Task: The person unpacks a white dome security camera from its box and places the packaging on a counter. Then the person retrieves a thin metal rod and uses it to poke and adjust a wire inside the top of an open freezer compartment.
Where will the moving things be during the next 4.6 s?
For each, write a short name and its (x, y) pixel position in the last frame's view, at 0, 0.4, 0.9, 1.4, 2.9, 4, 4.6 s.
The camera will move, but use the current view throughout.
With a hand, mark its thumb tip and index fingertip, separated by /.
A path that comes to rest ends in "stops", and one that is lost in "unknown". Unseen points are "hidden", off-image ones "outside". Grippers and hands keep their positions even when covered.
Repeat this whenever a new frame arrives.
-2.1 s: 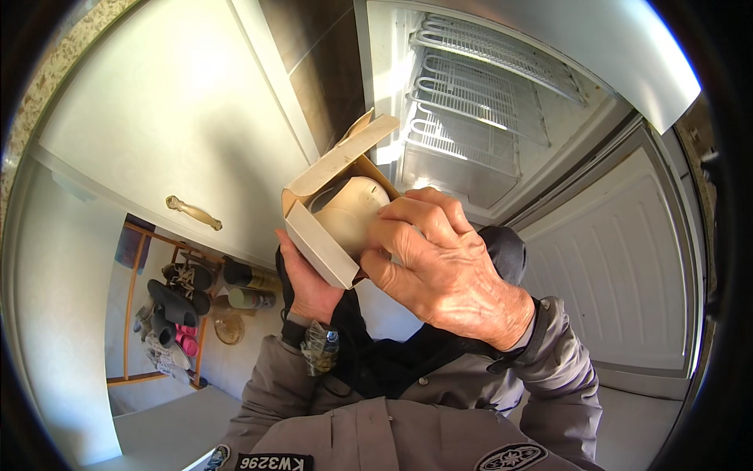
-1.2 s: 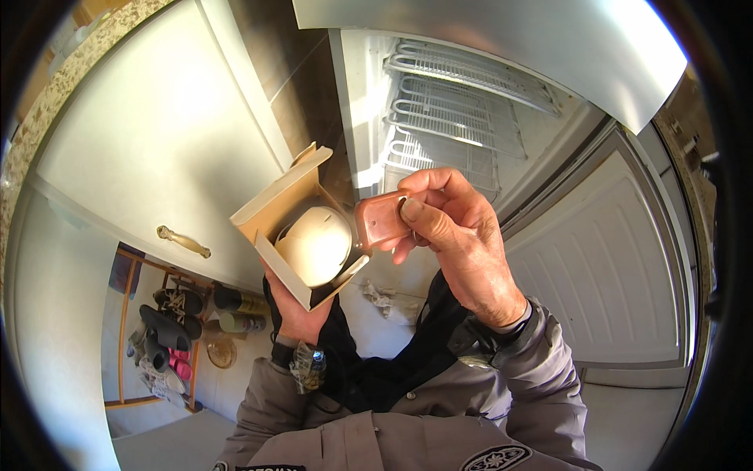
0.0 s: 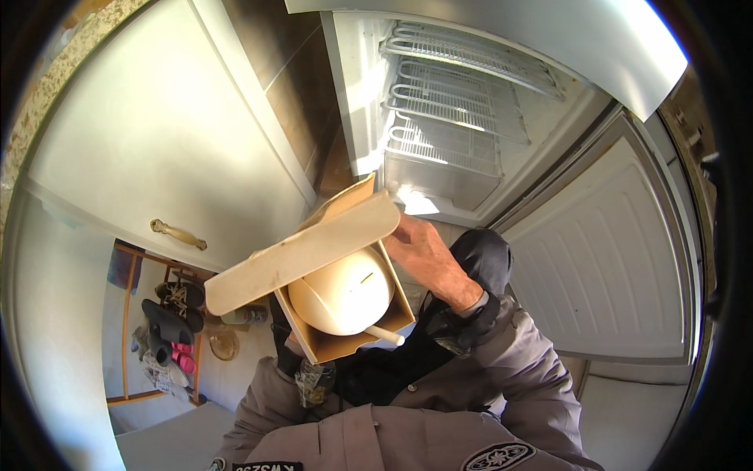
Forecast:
white camera packaging box: (335, 280) (334, 269) (332, 257) (320, 237) (317, 284) (312, 249) (324, 247)
white dome security camera: (341, 288) (349, 284) (346, 275) (348, 243) (443, 251) (396, 233) (353, 236)
left hand: (317, 297)/(362, 250) (292, 255)/(350, 231) (273, 258)/(333, 232) (268, 259)/(315, 232) (278, 278)/(312, 253) (250, 261)/(289, 231) (262, 252)/(309, 225)
right hand: (377, 236)/(375, 226) (397, 296)/(380, 250) (380, 294)/(348, 235) (376, 268)/(361, 195) (521, 227)/(465, 181) (445, 230)/(447, 176) (372, 266)/(369, 202)

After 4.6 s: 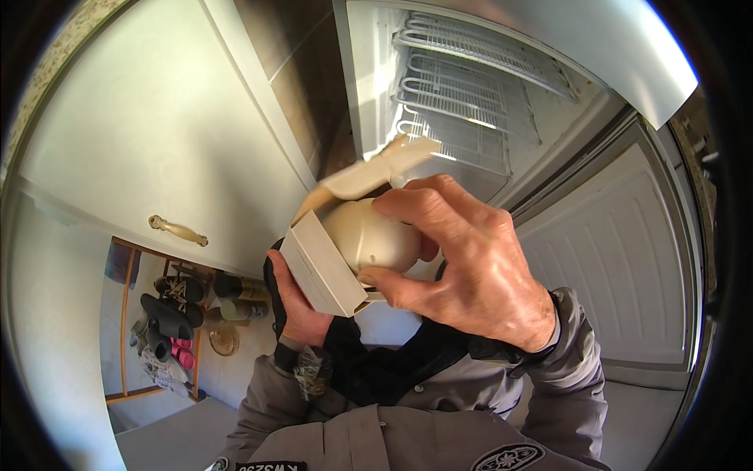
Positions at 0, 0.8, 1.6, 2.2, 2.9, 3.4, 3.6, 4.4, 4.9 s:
white camera packaging box: (332, 245) (310, 220) (300, 231) (285, 230) (294, 229) (294, 230) (294, 230) (294, 233) (309, 229)
white dome security camera: (369, 238) (314, 247) (301, 249) (263, 238) (279, 237) (277, 237) (278, 238) (279, 240) (308, 237)
small brown leather key fob: hidden hidden hidden (406, 201) (428, 203) (421, 210) (411, 227) (404, 255) (401, 314)
left hand: (267, 250)/(316, 222) (275, 260)/(314, 230) (290, 261)/(327, 240) (281, 257)/(328, 229) (283, 257)/(324, 228) (280, 258)/(323, 228) (280, 260)/(323, 229) (288, 273)/(320, 242) (285, 266)/(318, 240)
right hand: (388, 270)/(388, 202) (336, 265)/(320, 219) (368, 249)/(362, 233) (427, 207)/(419, 198) (451, 223)/(437, 196) (433, 234)/(442, 208) (425, 244)/(440, 222) (428, 262)/(446, 251) (425, 319)/(444, 290)

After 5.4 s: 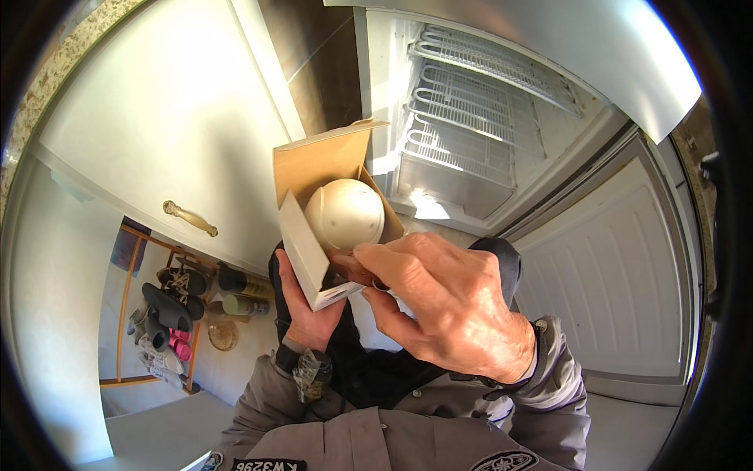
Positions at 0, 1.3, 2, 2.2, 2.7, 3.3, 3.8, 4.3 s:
white camera packaging box: (327, 224) (321, 219) (326, 199) (335, 194) (305, 194) (320, 233) (323, 240) (319, 239)
white dome security camera: (345, 215) (338, 201) (352, 173) (359, 171) (313, 166) (338, 207) (339, 219) (335, 219)
left hand: (276, 255)/(317, 232) (273, 254)/(307, 231) (277, 243)/(299, 217) (283, 243)/(303, 220) (282, 244)/(297, 220) (286, 273)/(287, 249) (285, 276)/(288, 253) (283, 277)/(285, 256)
right hand: (385, 290)/(371, 254) (377, 285)/(374, 249) (334, 278)/(384, 192) (343, 269)/(389, 182) (338, 220)/(353, 143) unknown

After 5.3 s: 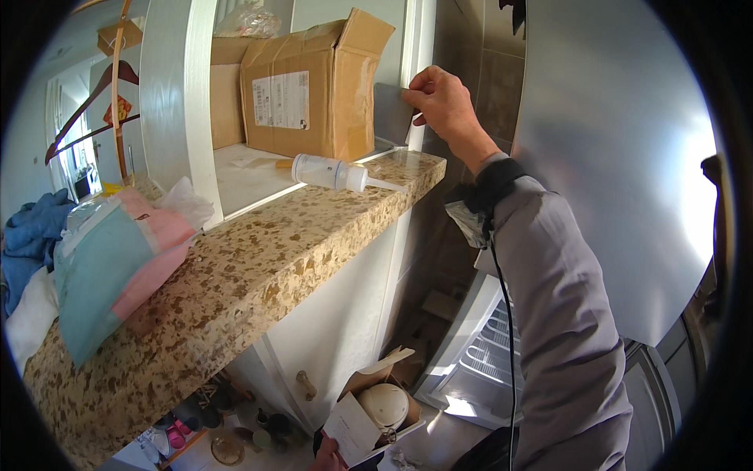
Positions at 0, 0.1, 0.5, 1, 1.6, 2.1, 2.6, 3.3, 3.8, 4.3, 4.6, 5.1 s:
white camera packaging box: (369, 417) (369, 417) (369, 416) (363, 410) (375, 406) (385, 406) (389, 410) (393, 410) (490, 345) (419, 97) (330, 98) (335, 105)
white dome security camera: (384, 405) (384, 405) (381, 407) (375, 395) (388, 389) (393, 388) (405, 391) (402, 399) (549, 275) hidden hidden hidden
thin gray card: (393, 113) (390, 116) (384, 121) (374, 123) stops
left hand: (326, 434)/(339, 425) (325, 434)/(339, 425) (326, 433)/(337, 435) (322, 434)/(339, 423) (339, 432)/(361, 421) (344, 431)/(357, 423) (349, 428)/(361, 428) (356, 424)/(369, 418) (358, 417)/(373, 412) (356, 430)/(368, 411) (356, 431)/(368, 412) unknown
right hand: (406, 94)/(412, 92) (400, 98)/(405, 95) (397, 105)/(393, 94) (490, 323)/(490, 317) (411, 462)/(418, 434) (422, 448)/(431, 422) (423, 443)/(423, 422) (429, 437)/(432, 420) (532, 391)/(563, 342) (564, 111)/(555, 53) (436, 60)/(450, 29) (417, 60)/(424, 57)

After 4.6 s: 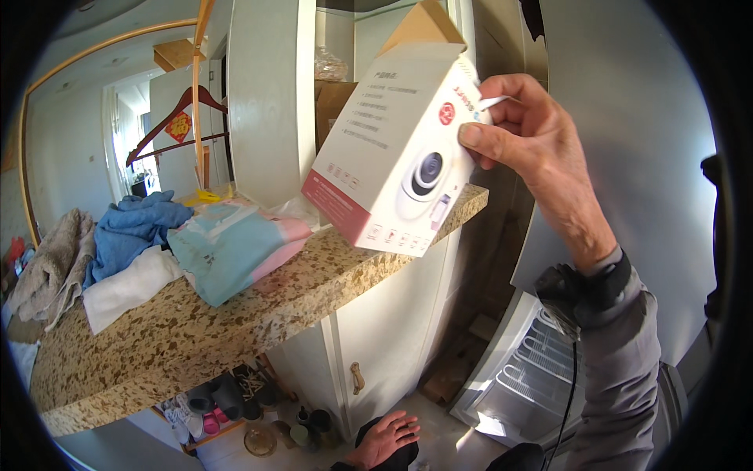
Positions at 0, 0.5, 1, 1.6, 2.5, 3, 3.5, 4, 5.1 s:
white camera packaging box: (398, 153) (399, 151) (390, 135) (375, 132) (372, 130) (359, 140) (359, 136) (361, 118) (337, 148)
white dome security camera: hidden hidden hidden (406, 71) (402, 67) (363, 63) (367, 62) hidden hidden
right hand: (462, 130)/(475, 99) (456, 119)/(462, 112) (439, 108)/(452, 98) (407, 109)/(423, 90) (403, 109)/(416, 84) (373, 111)/(380, 82) (379, 115)/(385, 83) (393, 90)/(401, 68) (340, 127)/(340, 84)

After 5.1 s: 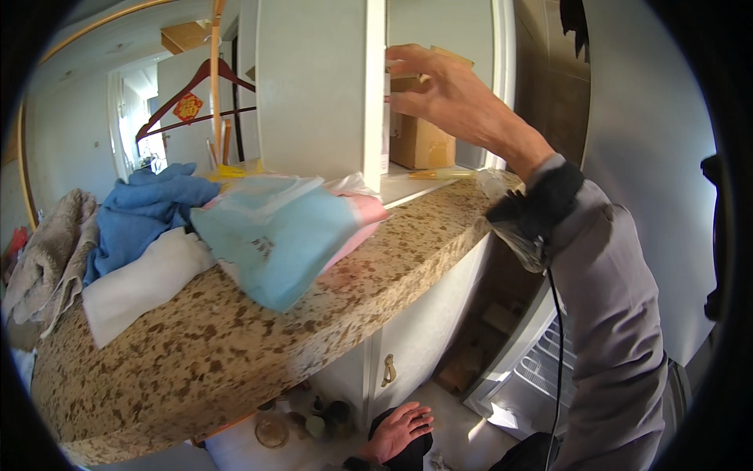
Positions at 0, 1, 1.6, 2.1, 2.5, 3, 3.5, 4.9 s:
left hand: (403, 418)/(418, 405) (441, 416)/(448, 407) (458, 427)/(460, 424) (507, 445)/(507, 443) (502, 446)/(501, 443) (482, 441)/(479, 437) (488, 461)/(486, 458) unknown
right hand: (393, 100)/(389, 56) outside/(568, 468) outside/(562, 466) outside outside unknown

